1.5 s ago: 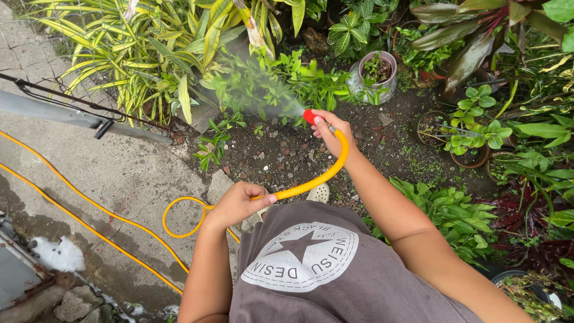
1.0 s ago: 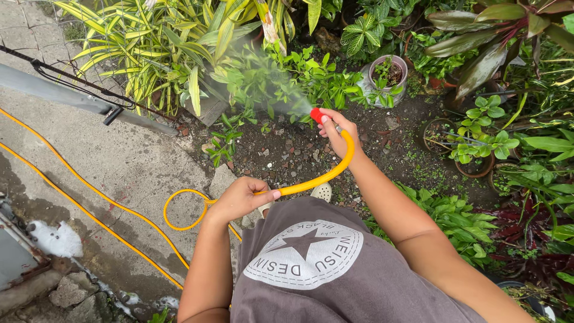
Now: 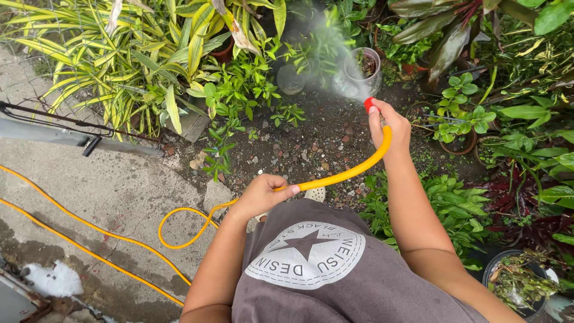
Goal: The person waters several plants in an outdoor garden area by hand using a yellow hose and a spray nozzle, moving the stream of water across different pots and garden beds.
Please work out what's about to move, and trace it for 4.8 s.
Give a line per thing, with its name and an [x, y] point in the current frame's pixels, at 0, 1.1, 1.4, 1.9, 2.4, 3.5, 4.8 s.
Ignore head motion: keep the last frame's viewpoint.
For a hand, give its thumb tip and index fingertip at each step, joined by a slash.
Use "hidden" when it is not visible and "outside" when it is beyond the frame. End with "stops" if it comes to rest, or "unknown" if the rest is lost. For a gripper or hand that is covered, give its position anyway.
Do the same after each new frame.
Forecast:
yellow garden hose with red spray nozzle: [361, 169] [420, 190] [404, 201] [374, 238] [389, 285] outside outside
left hand: [296, 190]/[282, 200] [356, 193]/[333, 197] [341, 200]/[315, 201] [309, 224]/[286, 221] [326, 249]/[303, 238] outside outside
right hand: [373, 109]/[374, 100] [451, 134]/[454, 126] [437, 143]/[441, 134] [422, 194]/[430, 188] [457, 256]/[469, 252] outside outside

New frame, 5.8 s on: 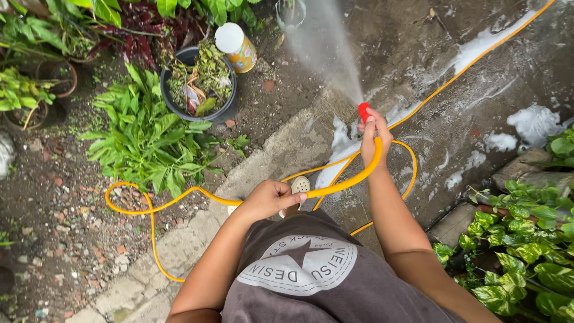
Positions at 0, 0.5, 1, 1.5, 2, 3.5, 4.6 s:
yellow garden hose with red spray nozzle: [359, 179] [357, 204] [333, 261] [318, 280] [332, 271] [330, 167] [305, 190]
left hand: [303, 197]/[288, 209] [299, 231]/[282, 239] [277, 292]/[262, 299] [265, 315]/[246, 321] [275, 306]/[260, 314] [290, 214]/[276, 231] [262, 236]/[254, 250]
right hand: [372, 119]/[368, 111] [370, 144]/[367, 134] [343, 188]/[340, 176] [319, 202]/[316, 190] [343, 193]/[340, 180] [315, 99]/[309, 90] [295, 121]/[291, 112]

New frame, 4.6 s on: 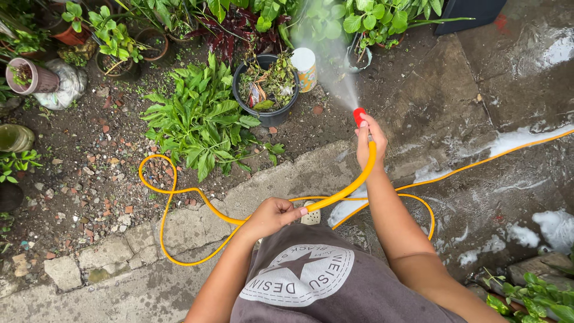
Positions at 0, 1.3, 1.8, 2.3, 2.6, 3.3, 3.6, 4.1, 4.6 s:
yellow garden hose with red spray nozzle: [355, 184] [312, 185] [335, 187] [356, 187] [361, 178] [321, 172] [279, 195] [134, 287] outside
left hand: [304, 212]/[289, 224] [269, 224]/[252, 240] [285, 220]/[267, 233] [301, 214]/[283, 224] [308, 209]/[288, 220] [285, 222]/[271, 240] [241, 250]/[226, 266] outside outside
right hand: [364, 123]/[361, 115] [304, 113]/[300, 104] [341, 123]/[338, 113] [367, 116]/[365, 106] [364, 106]/[361, 97] [298, 105]/[291, 95] [254, 126]/[247, 117] [95, 220]/[84, 214] outside

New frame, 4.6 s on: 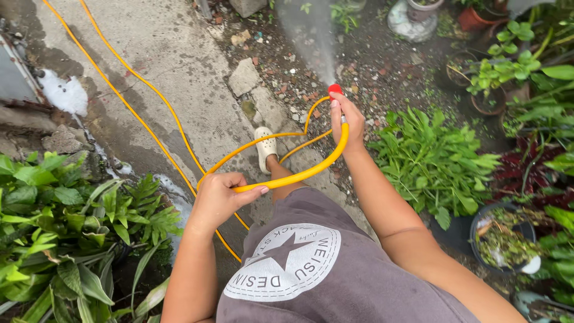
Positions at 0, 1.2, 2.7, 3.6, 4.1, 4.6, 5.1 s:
yellow garden hose with red spray nozzle: [317, 170] outside outside outside outside outside outside
left hand: [263, 191]/[240, 195] outside outside outside outside outside outside
right hand: [336, 102]/[334, 94] outside outside outside outside outside outside

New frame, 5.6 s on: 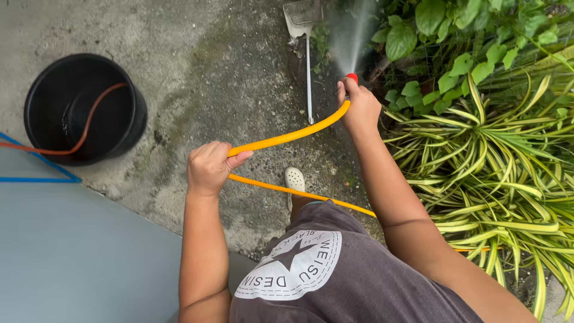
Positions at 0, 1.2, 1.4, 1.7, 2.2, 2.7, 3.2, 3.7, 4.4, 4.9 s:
yellow garden hose with red spray nozzle: [307, 132] outside outside outside outside outside outside outside outside outside
left hand: [252, 153]/[228, 154] outside outside outside outside outside outside outside outside outside
right hand: [340, 84]/[343, 85] outside outside outside outside outside outside outside outside outside

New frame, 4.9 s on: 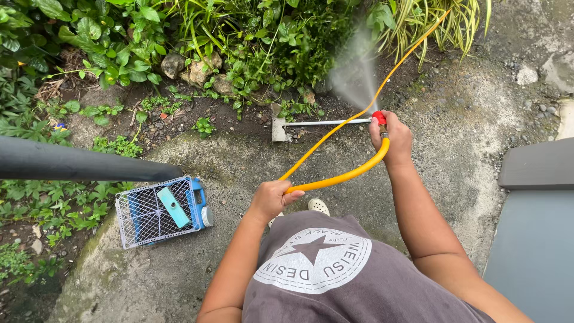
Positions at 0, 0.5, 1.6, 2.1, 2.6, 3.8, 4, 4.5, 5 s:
yellow garden hose with red spray nozzle: [357, 171] [337, 177] [330, 178] [318, 174] [302, 166] [193, 219] [208, 219] [228, 198] [213, 199]
left hand: [302, 195]/[285, 195] [288, 206]/[274, 206] [286, 214]/[271, 217] [282, 221]/[264, 230] [271, 219]/[256, 229] [151, 275]/[136, 283] [167, 270]/[151, 274] [189, 257]/[171, 261] [183, 259]/[172, 260]
right hand: [375, 120]/[382, 113] [338, 125]/[343, 117] [321, 124]/[325, 114] [299, 100]/[291, 98] [273, 105]/[265, 104] [163, 153]/[151, 126] [171, 123]/[167, 103] [185, 100]/[183, 78] [156, 102]/[149, 80]

